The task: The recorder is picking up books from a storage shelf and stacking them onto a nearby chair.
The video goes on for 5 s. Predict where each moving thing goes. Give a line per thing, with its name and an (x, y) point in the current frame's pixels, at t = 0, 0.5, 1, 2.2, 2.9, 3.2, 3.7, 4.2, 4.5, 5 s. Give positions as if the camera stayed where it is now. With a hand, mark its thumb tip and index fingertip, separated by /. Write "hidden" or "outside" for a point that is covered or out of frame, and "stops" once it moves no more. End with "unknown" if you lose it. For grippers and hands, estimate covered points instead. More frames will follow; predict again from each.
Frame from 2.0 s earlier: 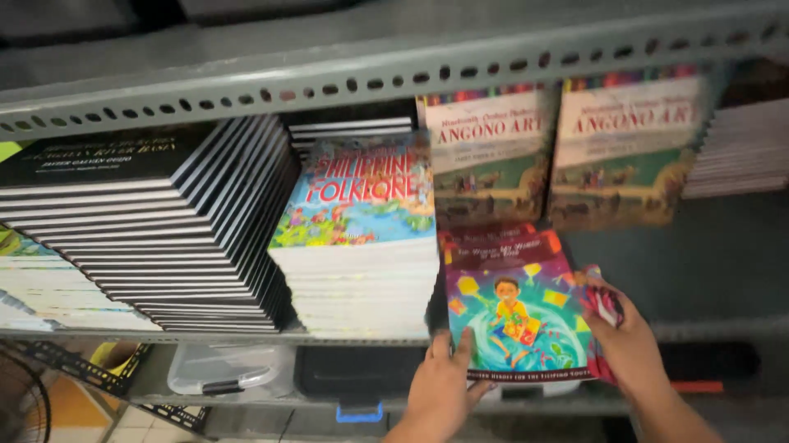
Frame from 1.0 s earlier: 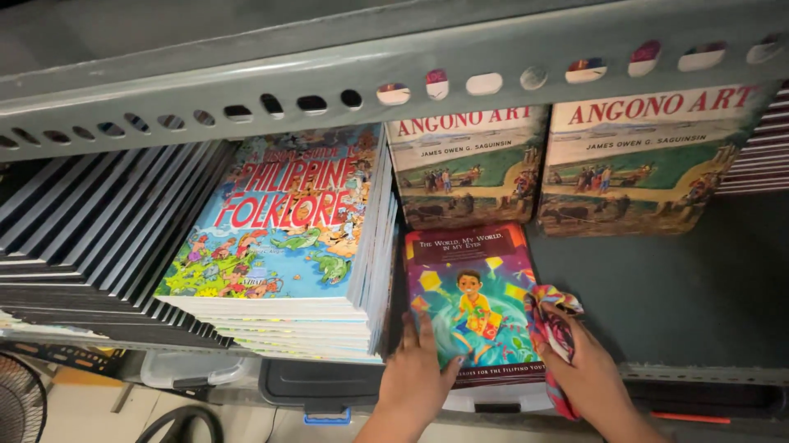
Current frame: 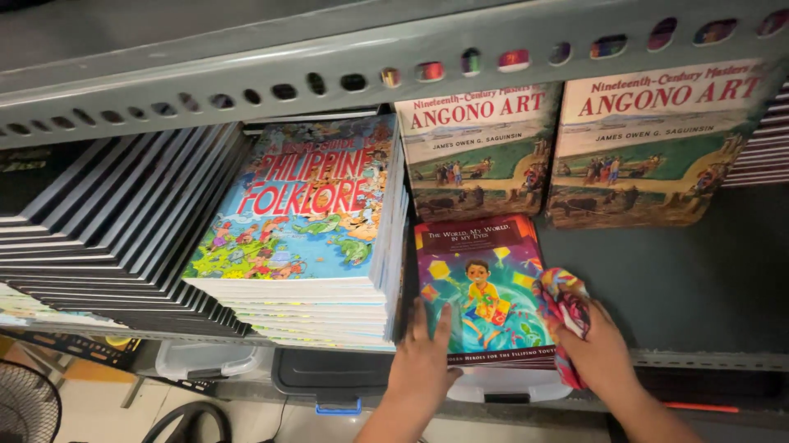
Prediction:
multicolored patterned cloth: (565, 314) (562, 362) outside outside outside outside outside outside outside outside
left hand: (458, 377)/(445, 304) (460, 425)/(451, 343) outside outside outside outside outside outside outside outside
right hand: (553, 324)/(570, 297) (552, 382)/(572, 328) outside outside outside outside outside outside outside outside

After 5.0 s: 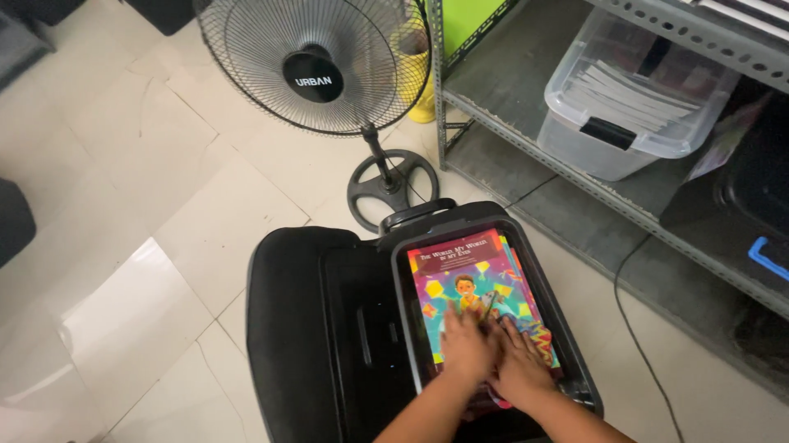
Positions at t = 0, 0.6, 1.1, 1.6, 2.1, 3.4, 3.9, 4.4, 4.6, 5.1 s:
multicolored patterned cloth: (515, 338) (509, 345) (514, 355) (550, 325) outside outside outside outside outside hidden
maroon picture book with boy on cover: (472, 298) (476, 298) (490, 304) (557, 415) outside outside (277, 364) outside outside hidden
left hand: (496, 335)/(469, 312) (451, 300)/(420, 285) (461, 329)/(451, 299) (472, 436)/(479, 368) outside/(434, 398) outside/(389, 425) (378, 391)/(327, 328) outside/(382, 384) outside unknown
right hand: (485, 370)/(486, 325) (491, 371)/(481, 330) (506, 365)/(520, 324) (545, 337)/(554, 270) outside/(492, 388) outside outside/(381, 378) outside outside outside

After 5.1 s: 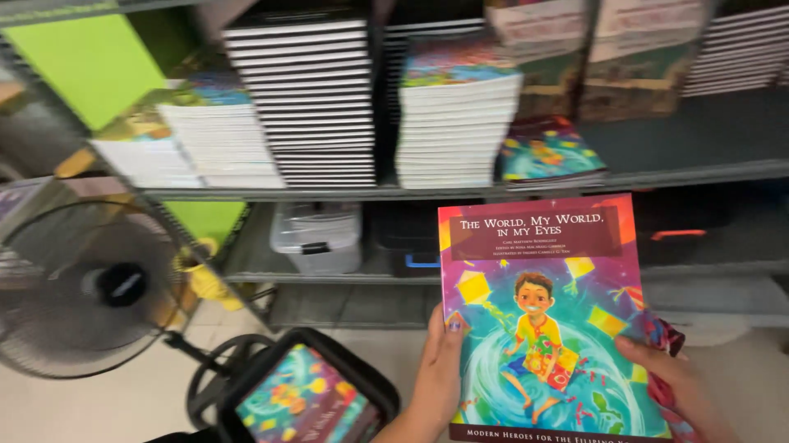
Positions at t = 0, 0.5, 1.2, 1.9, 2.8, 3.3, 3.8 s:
multicolored patterned cloth: (661, 363) outside (732, 247) (633, 170) (598, 140) (551, 136) (558, 135)
maroon picture book with boy on cover: (547, 320) (762, 320) (668, 197) (582, 124) (557, 109) (550, 101) (552, 108)
left hand: (455, 324)/(463, 302) (635, 319)/(631, 302) (590, 213)/(578, 199) (560, 192)/(542, 153) (543, 170)/(522, 147) (551, 174)/(526, 143) (552, 172)/(529, 143)
right hand: (630, 350)/(615, 348) outside/(765, 333) (706, 232)/(689, 231) (609, 157)/(600, 163) (586, 135)/(584, 137) (547, 150)/(547, 126) (549, 150)/(543, 131)

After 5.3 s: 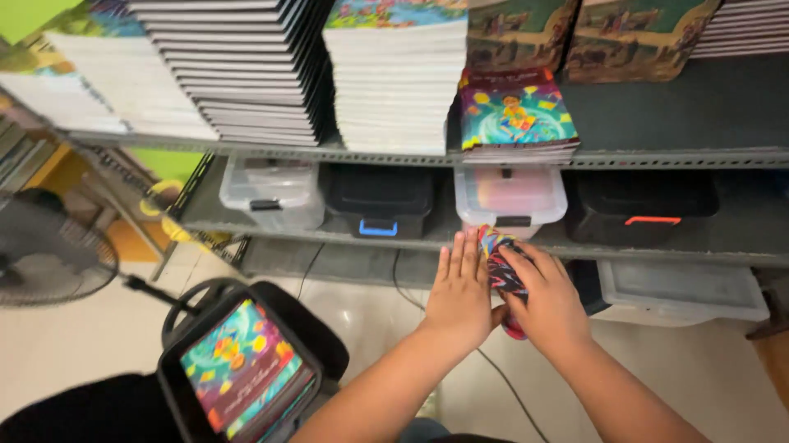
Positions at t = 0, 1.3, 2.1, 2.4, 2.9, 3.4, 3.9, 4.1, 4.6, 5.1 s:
multicolored patterned cloth: (503, 271) (237, 375) (229, 371) (238, 365) (247, 367) (181, 339) outside outside (36, 371) (119, 334)
maroon picture book with boy on cover: (237, 363) (184, 366) (176, 344) (170, 336) (142, 364) outside (24, 404) outside outside outside
left hand: (507, 309)/(480, 249) (202, 394)/(211, 384) (220, 369)/(193, 369) (201, 373)/(199, 360) (151, 420)/(160, 398) outside (44, 435)/(65, 408) outside/(29, 426) outside outside
right hand: (504, 292)/(505, 247) (233, 382)/(231, 359) (225, 372)/(218, 351) (237, 367)/(231, 345) (222, 360)/(230, 355) (164, 335)/(149, 321) outside outside (61, 393)/(18, 358) (103, 327)/(111, 315)

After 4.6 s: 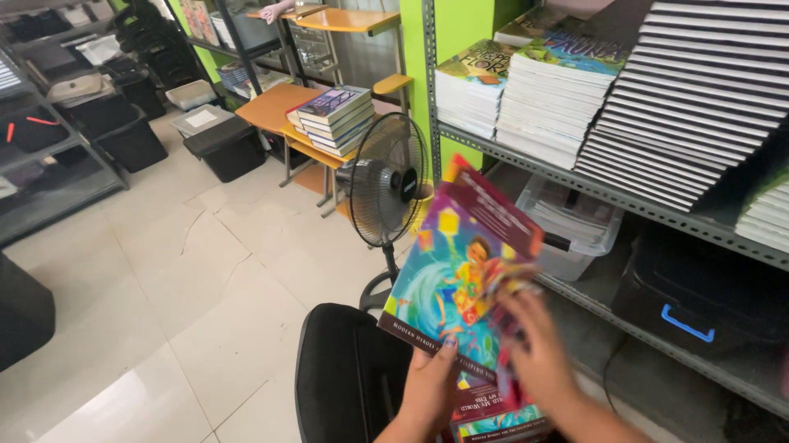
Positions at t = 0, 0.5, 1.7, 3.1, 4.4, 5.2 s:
multicolored patterned cloth: (509, 308) (580, 314) (512, 311) (569, 343) outside outside
maroon picture book with boy on cover: (462, 268) (456, 311) (474, 300) (480, 303) (741, 403) outside
left hand: (450, 341)/(451, 320) (426, 325)/(388, 307) (448, 343)/(441, 312) (429, 328)/(419, 303) (688, 381)/(708, 373) outside
right hand: (511, 334)/(511, 292) (579, 302)/(568, 293) (513, 360)/(502, 316) (552, 310)/(553, 287) outside outside

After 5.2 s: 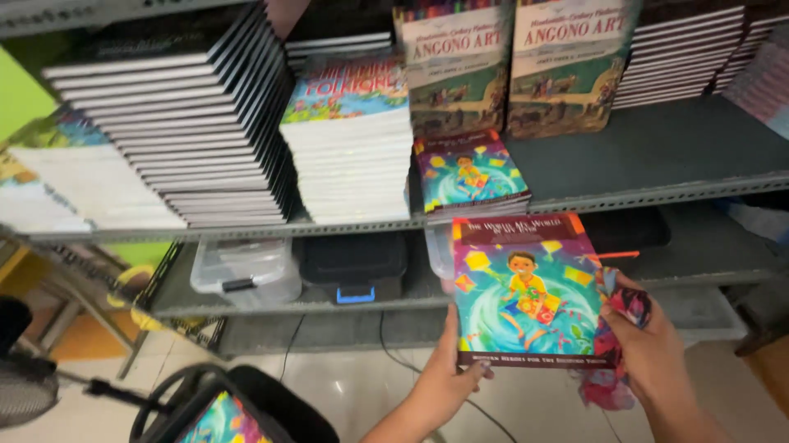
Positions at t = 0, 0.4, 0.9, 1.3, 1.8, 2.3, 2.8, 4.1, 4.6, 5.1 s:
multicolored patterned cloth: (619, 335) (556, 254) (518, 209) (503, 169) (509, 177) (519, 183) (465, 237) outside outside outside
maroon picture book with boy on cover: (528, 292) (495, 210) (471, 181) (466, 172) (464, 174) (473, 176) (473, 176) (473, 176) hidden hidden
left hand: (485, 365)/(451, 303) (453, 258)/(430, 218) (444, 205)/(422, 181) (460, 199)/(439, 179) (457, 200)/(437, 180) (439, 208)/(428, 189) (465, 278)/(456, 224) outside/(133, 438) outside outside
right hand: (607, 306)/(617, 281) (553, 220)/(559, 202) (523, 182)/(521, 163) (501, 190)/(482, 167) (505, 183)/(487, 161) (519, 177)/(511, 150) (462, 218)/(453, 188) (141, 438)/(145, 406) outside outside/(239, 422)

